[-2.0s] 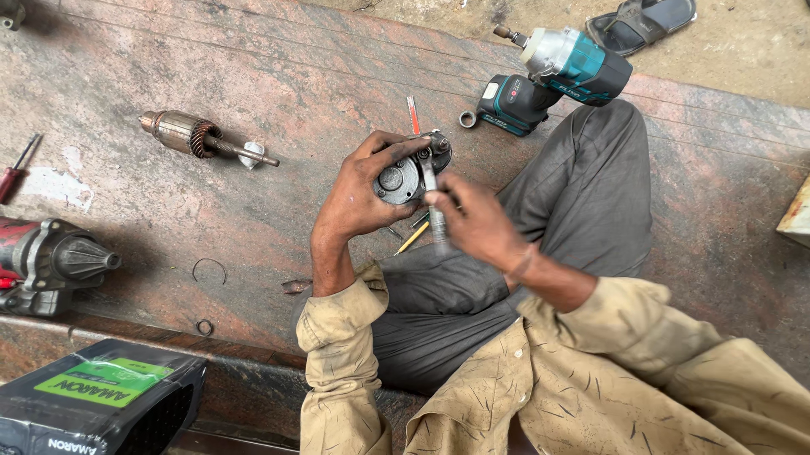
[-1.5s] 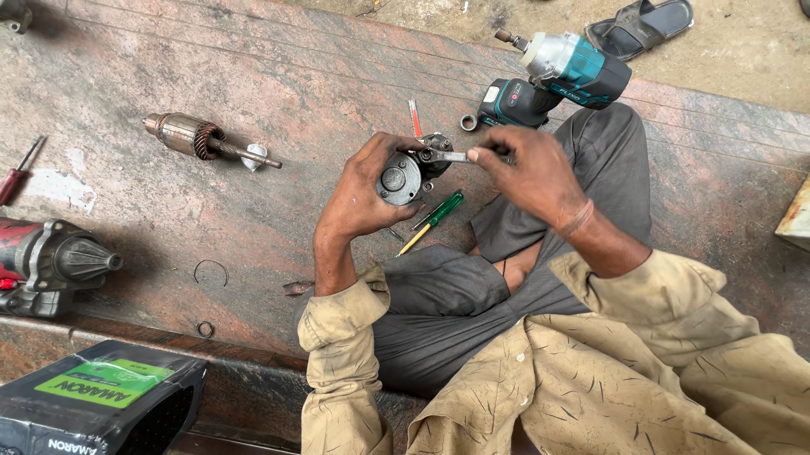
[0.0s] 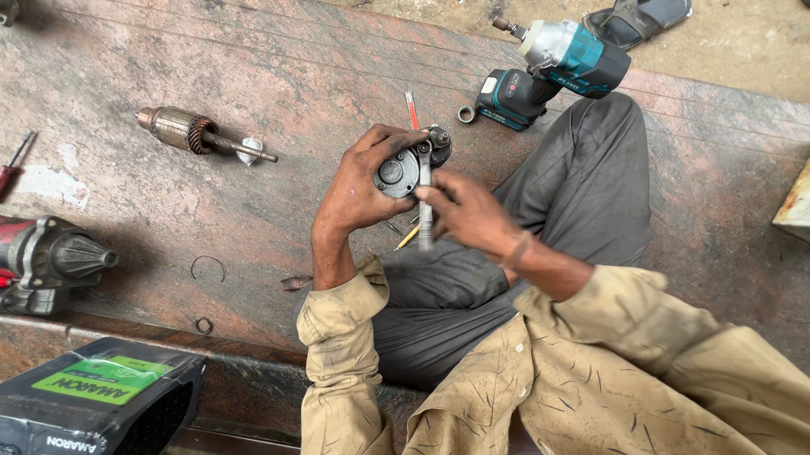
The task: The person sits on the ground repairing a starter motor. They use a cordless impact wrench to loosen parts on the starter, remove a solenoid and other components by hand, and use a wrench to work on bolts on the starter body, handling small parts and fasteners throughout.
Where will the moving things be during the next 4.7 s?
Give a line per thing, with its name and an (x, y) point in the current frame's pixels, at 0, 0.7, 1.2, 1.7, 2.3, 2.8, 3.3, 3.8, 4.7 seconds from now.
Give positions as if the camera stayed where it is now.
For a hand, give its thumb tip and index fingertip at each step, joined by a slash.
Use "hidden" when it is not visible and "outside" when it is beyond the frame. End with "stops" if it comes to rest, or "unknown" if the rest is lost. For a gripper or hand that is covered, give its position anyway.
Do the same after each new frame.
silver ring wrench: (425, 196) (461, 125) (462, 171) (453, 181) (448, 192) (462, 155) (456, 118) (414, 199) (457, 114)
right hand: (418, 189)/(425, 196) (461, 123)/(482, 110) (447, 169)/(455, 161) (447, 176)/(449, 177) (434, 182)/(437, 183) (463, 149)/(468, 147) (455, 122)/(474, 103) (418, 180)/(415, 200) (451, 129)/(467, 106)

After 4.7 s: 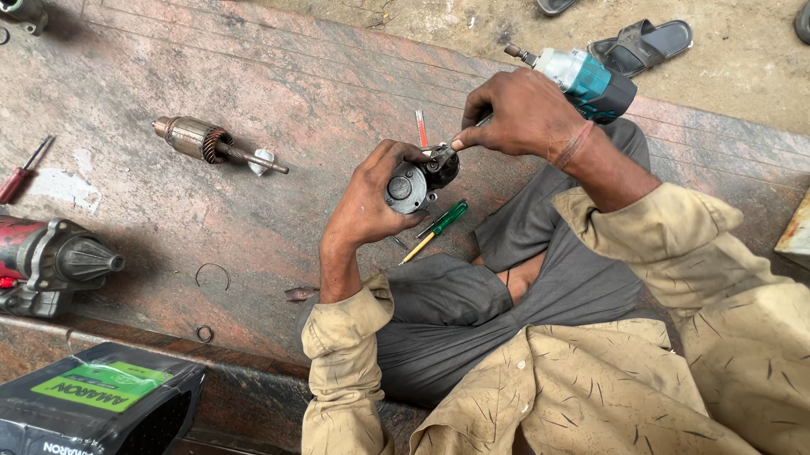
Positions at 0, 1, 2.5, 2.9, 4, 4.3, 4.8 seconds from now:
silver ring wrench: (466, 134) (471, 176) (448, 135) (468, 204) (468, 152) (432, 214) (474, 167)
right hand: (460, 147)/(476, 126) (460, 177)/(475, 163) (445, 145)/(451, 115) (444, 186)/(462, 196) (464, 160)/(488, 139) (430, 189)/(428, 210) (465, 163)/(471, 164)

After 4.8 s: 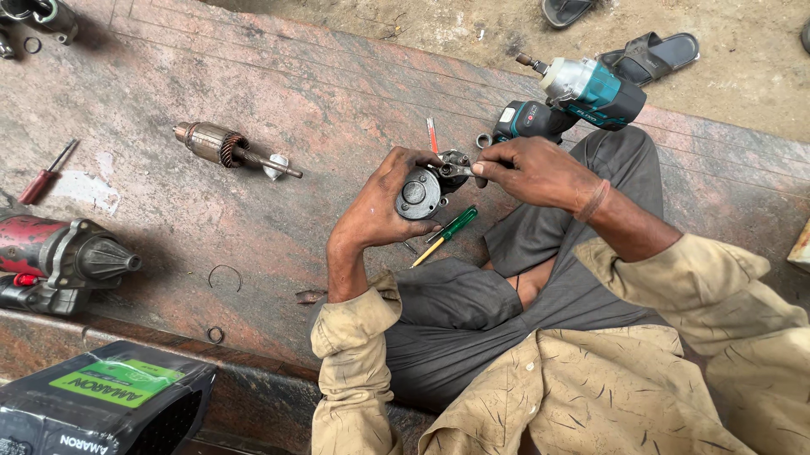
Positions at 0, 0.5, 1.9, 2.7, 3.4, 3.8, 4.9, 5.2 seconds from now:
silver ring wrench: (483, 173) (468, 212) (477, 163) (513, 219) (485, 228) (483, 220) (464, 185) (462, 186)
left hand: (435, 232)/(436, 159) (436, 233)/(444, 161) (432, 234)/(435, 160) (439, 178)/(425, 168) (437, 187)/(431, 165) (436, 188)/(432, 170) (437, 190)/(427, 167) (433, 194)/(431, 171)
right hand: (475, 169)/(481, 171) (453, 195)/(465, 203) (466, 167)/(490, 167) (516, 198)/(511, 220) (484, 211)/(480, 223) (485, 202)/(482, 220) (470, 169)/(455, 182) (469, 169)/(454, 182)

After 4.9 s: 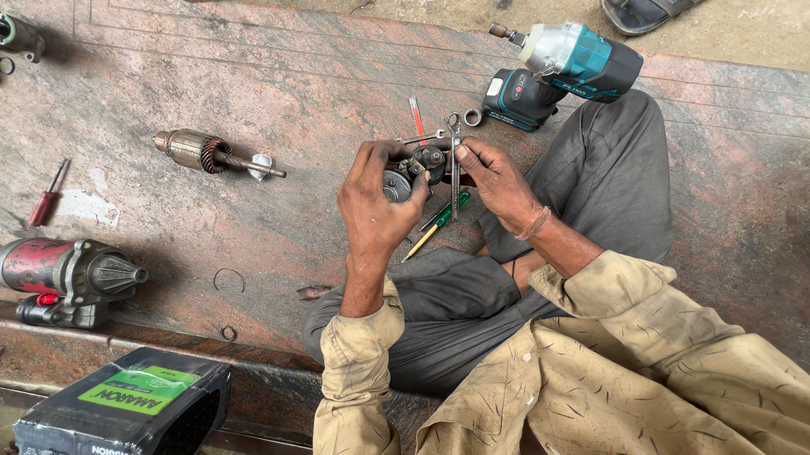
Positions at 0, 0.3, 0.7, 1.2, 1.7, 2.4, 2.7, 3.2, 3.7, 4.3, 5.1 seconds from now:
silver ring wrench: (454, 167) (453, 168) (453, 168) (452, 167) (452, 166) (453, 167) (472, 157) (477, 172) (480, 170) (470, 163) (477, 160)
left hand: (422, 179)/(409, 157) (418, 184)/(413, 160) (417, 185)/(413, 161) (418, 180)/(412, 161) (419, 175)/(410, 156) (421, 180)/(410, 160) (416, 177)/(411, 159) (417, 178)/(413, 156) (417, 174)/(409, 158) (425, 211)/(390, 128) (375, 202)/(345, 188)
right hand: (459, 149)/(446, 163) (457, 150)/(444, 164) (456, 151)/(440, 162) (455, 149)/(440, 161) (455, 147)/(439, 158) (456, 148)/(437, 154) (474, 142)/(460, 150) (473, 156)/(478, 158) (475, 156)/(481, 161) (465, 156)/(473, 157) (425, 234)/(424, 224)

